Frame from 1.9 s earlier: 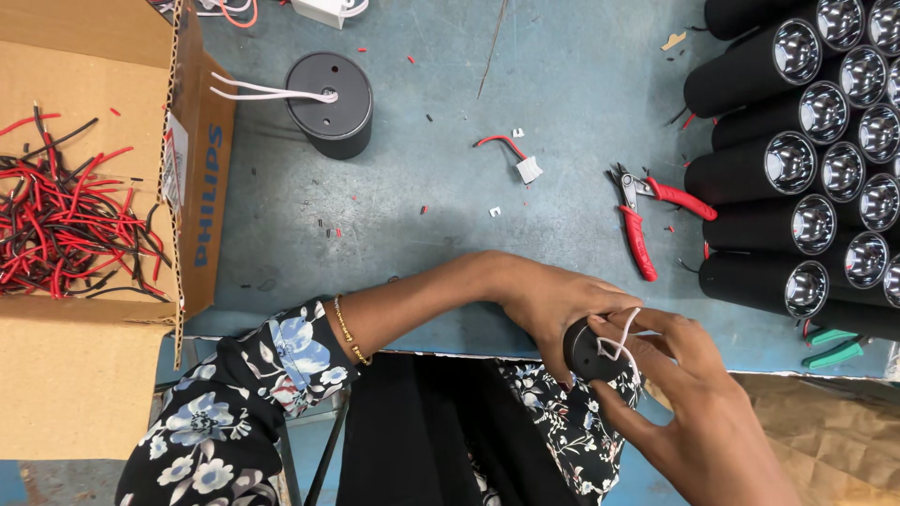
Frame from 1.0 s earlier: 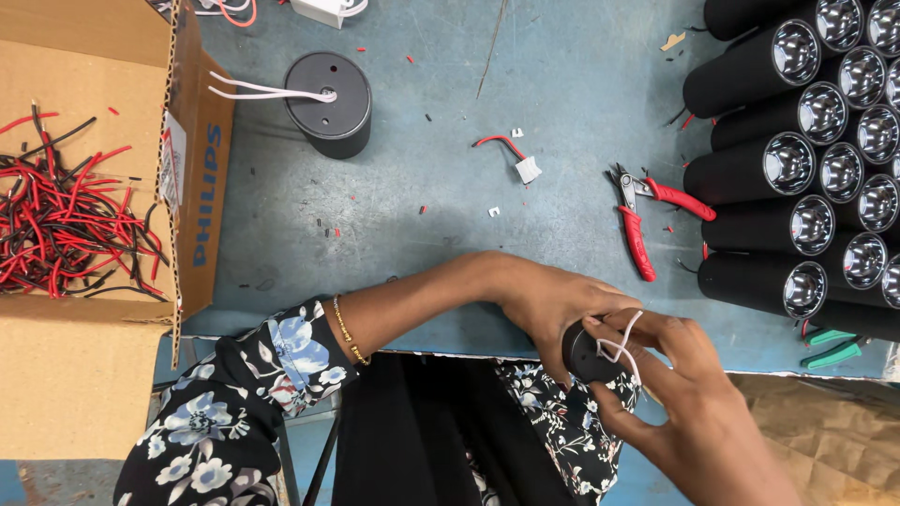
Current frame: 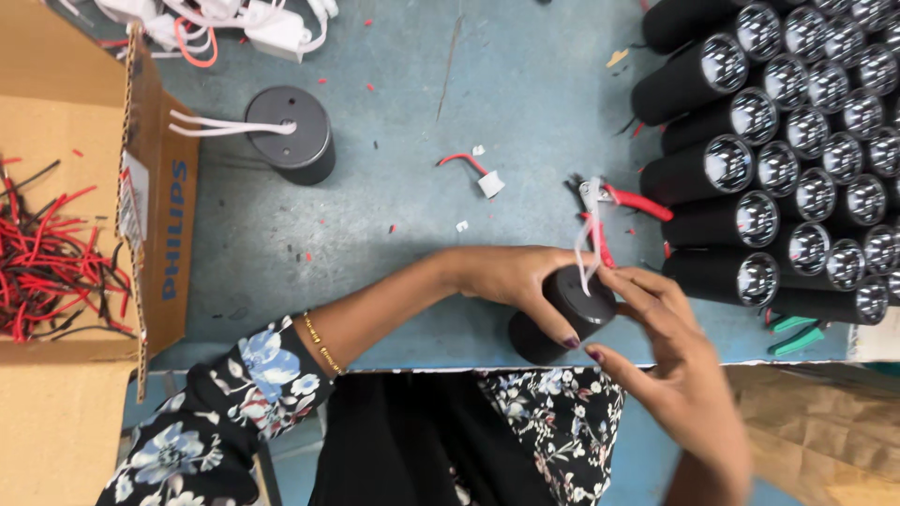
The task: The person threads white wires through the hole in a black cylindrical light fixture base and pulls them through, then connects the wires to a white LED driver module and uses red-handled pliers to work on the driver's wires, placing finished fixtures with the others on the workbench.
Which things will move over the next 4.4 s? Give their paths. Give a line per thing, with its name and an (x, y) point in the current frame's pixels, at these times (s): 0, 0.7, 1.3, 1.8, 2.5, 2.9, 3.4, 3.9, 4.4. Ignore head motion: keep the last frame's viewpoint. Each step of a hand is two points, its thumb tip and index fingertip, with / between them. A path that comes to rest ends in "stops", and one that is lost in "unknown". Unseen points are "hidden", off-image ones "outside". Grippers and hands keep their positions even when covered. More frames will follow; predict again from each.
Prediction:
black cylindrical light fixture with white wires: (562, 315) (568, 276) (605, 297) (604, 209) (785, 341) (722, 331) (683, 315) (711, 284) (646, 283)
left hand: (559, 346)/(596, 300) (560, 262)/(625, 241) (612, 253)/(614, 244) (591, 193)/(580, 164) (621, 253)/(631, 206) (628, 213)/(638, 187) (623, 189)/(628, 178) (631, 165)/(638, 155) (631, 307)/(714, 237)
right hand: (584, 357)/(598, 277) (544, 324)/(623, 224) (599, 330)/(663, 256) (633, 243)/(624, 205) (827, 367)/(806, 325) (701, 320)/(758, 327) (651, 302)/(721, 309) (682, 266)/(767, 264) (701, 269)/(665, 251)

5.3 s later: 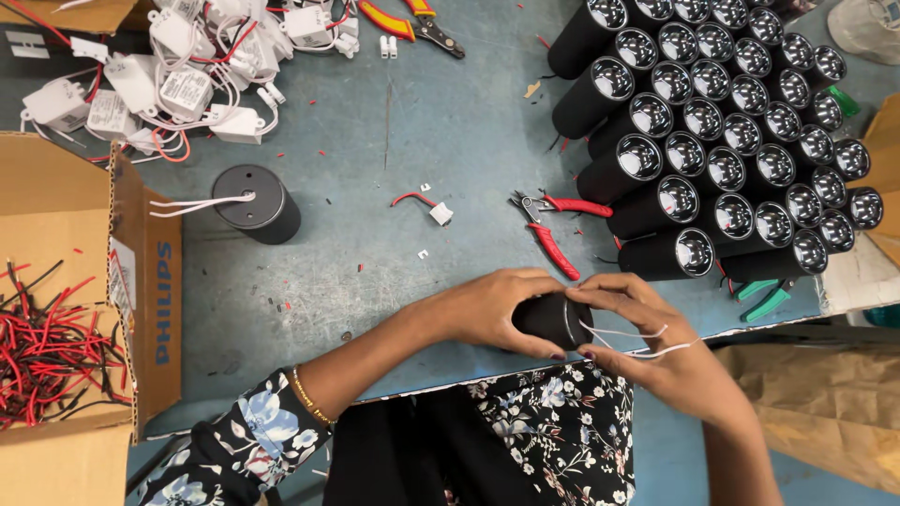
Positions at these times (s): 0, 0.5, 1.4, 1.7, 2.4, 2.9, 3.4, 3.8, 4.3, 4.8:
black cylindrical light fixture with white wires: (553, 320) (562, 326) (547, 349) (547, 347) (543, 343) (540, 346) (535, 340) (535, 347) stops
left hand: (553, 364)/(565, 297) (559, 372)/(577, 307) (540, 395)/(562, 325) (540, 391)/(559, 332) (537, 387)/(558, 325) (530, 386)/(553, 328) (527, 380)/(552, 325) (523, 385)/(546, 334) (535, 385)/(560, 333) (532, 386)/(560, 335)
right hand: (585, 356)/(571, 297) (595, 362)/(586, 301) (579, 388)/(570, 325) (578, 385)/(576, 326) (570, 378)/(565, 323) (570, 388)/(567, 326) (559, 373)/(560, 314) (565, 389)/(552, 339) (572, 387)/(576, 332) (558, 378)/(567, 321)

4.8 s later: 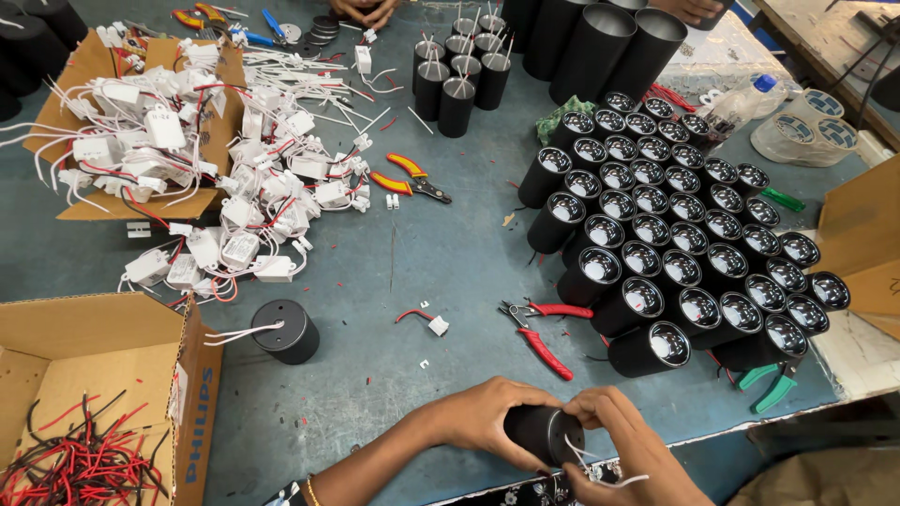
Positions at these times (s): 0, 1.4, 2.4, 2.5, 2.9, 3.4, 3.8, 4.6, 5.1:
black cylindrical light fixture with white wires: (543, 434) (549, 364) (614, 392) (608, 390) (588, 398) (584, 373) (590, 329) (597, 340) (601, 331)
left hand: (536, 475)/(561, 420) (552, 333)/(570, 338) (615, 365)/(647, 371) (613, 360)/(640, 371) (618, 375)/(626, 373) (595, 350)/(596, 330) (578, 318)/(584, 294) (555, 290)/(575, 317) (571, 304)/(583, 323)
right hand: (567, 469)/(565, 405) (524, 383)/(544, 326) (651, 422)/(608, 353) (652, 414)/(603, 351) (590, 430)/(584, 369) (576, 386)/(596, 355) (633, 337)/(608, 317) (671, 349)/(654, 299) (686, 339)/(659, 294)

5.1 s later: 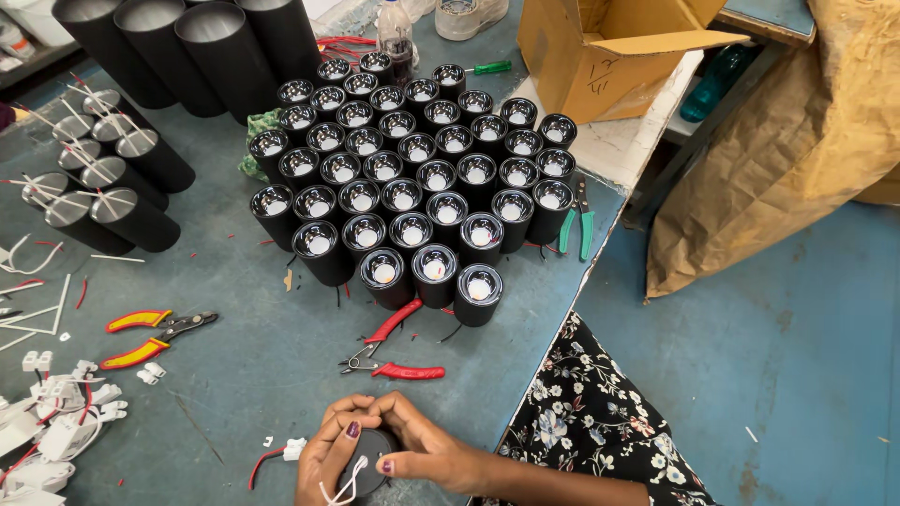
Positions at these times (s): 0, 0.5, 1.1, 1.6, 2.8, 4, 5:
black cylindrical light fixture with white wires: (366, 461) (366, 475) (370, 472) outside outside outside outside
left hand: (352, 428)/(375, 425) (345, 440)/(378, 429) (353, 450)/(386, 432) (367, 489)/(410, 475) (332, 499)/(347, 489) (365, 494)/(367, 489) (354, 478)/(379, 449)
right hand: (385, 469)/(365, 424) (382, 488)/(365, 437) (394, 476)/(376, 436) outside/(382, 469) outside/(383, 504) outside outside

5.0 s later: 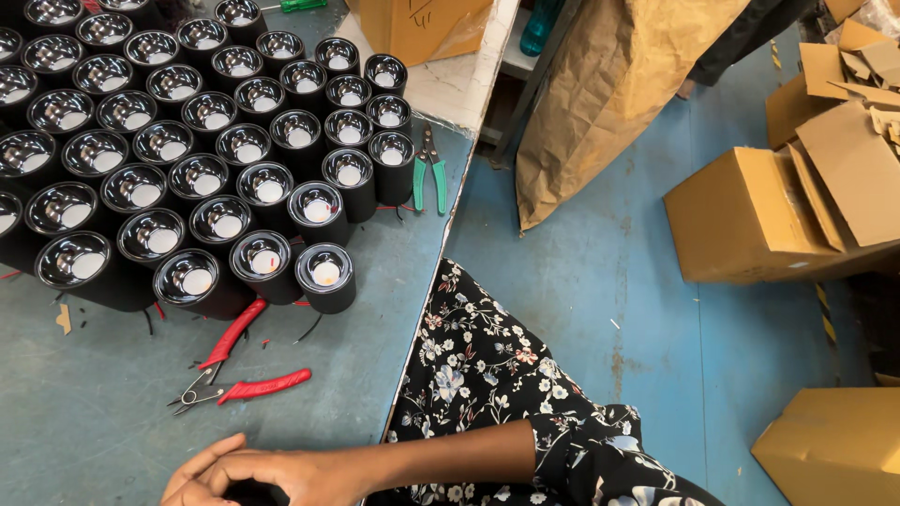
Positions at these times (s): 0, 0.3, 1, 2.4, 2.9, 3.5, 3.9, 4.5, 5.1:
black cylindrical light fixture with white wires: (253, 495) (259, 494) (256, 485) (276, 445) (327, 403) (334, 396) (339, 391) (343, 395) (359, 381)
left hand: (222, 480)/(250, 442) (229, 483)/(253, 440) (223, 479)/(254, 430) (271, 471)/(230, 425) (307, 439)/(283, 363) (279, 412)/(320, 357) (305, 393)/(330, 356) (301, 421)/(327, 354) (314, 371)/(346, 332)
right hand: outside outside outside/(241, 497) (285, 488)/(245, 420) (314, 447)/(287, 377) (365, 381)/(329, 355) (361, 407)/(329, 356) (369, 375)/(330, 354) (366, 402)/(329, 329)

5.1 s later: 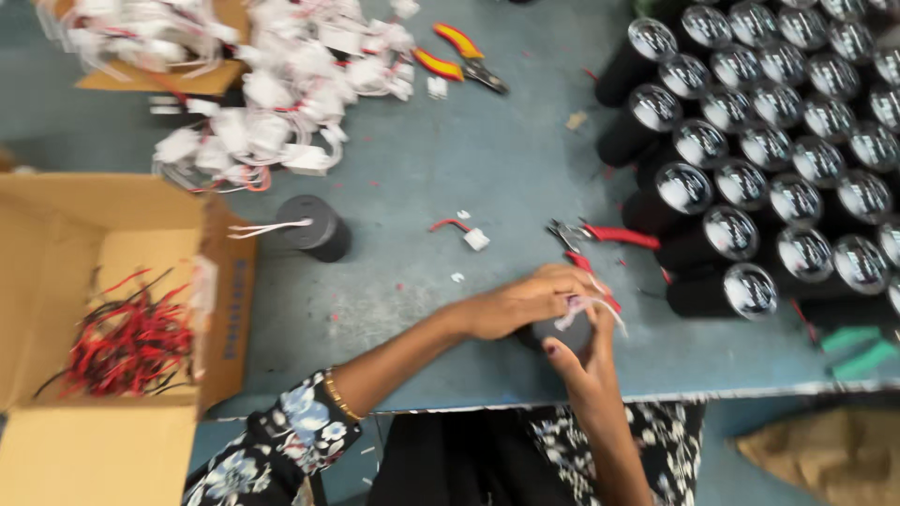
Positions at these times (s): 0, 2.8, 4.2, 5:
black cylindrical light fixture with white wires: (557, 335) (475, 251) stops
small white connector with red wire: (475, 239) (475, 239) (633, 277) (602, 293)
left hand: (568, 303)/(596, 309) (643, 314)/(641, 325) (567, 257)/(565, 258) (550, 259)/(549, 259)

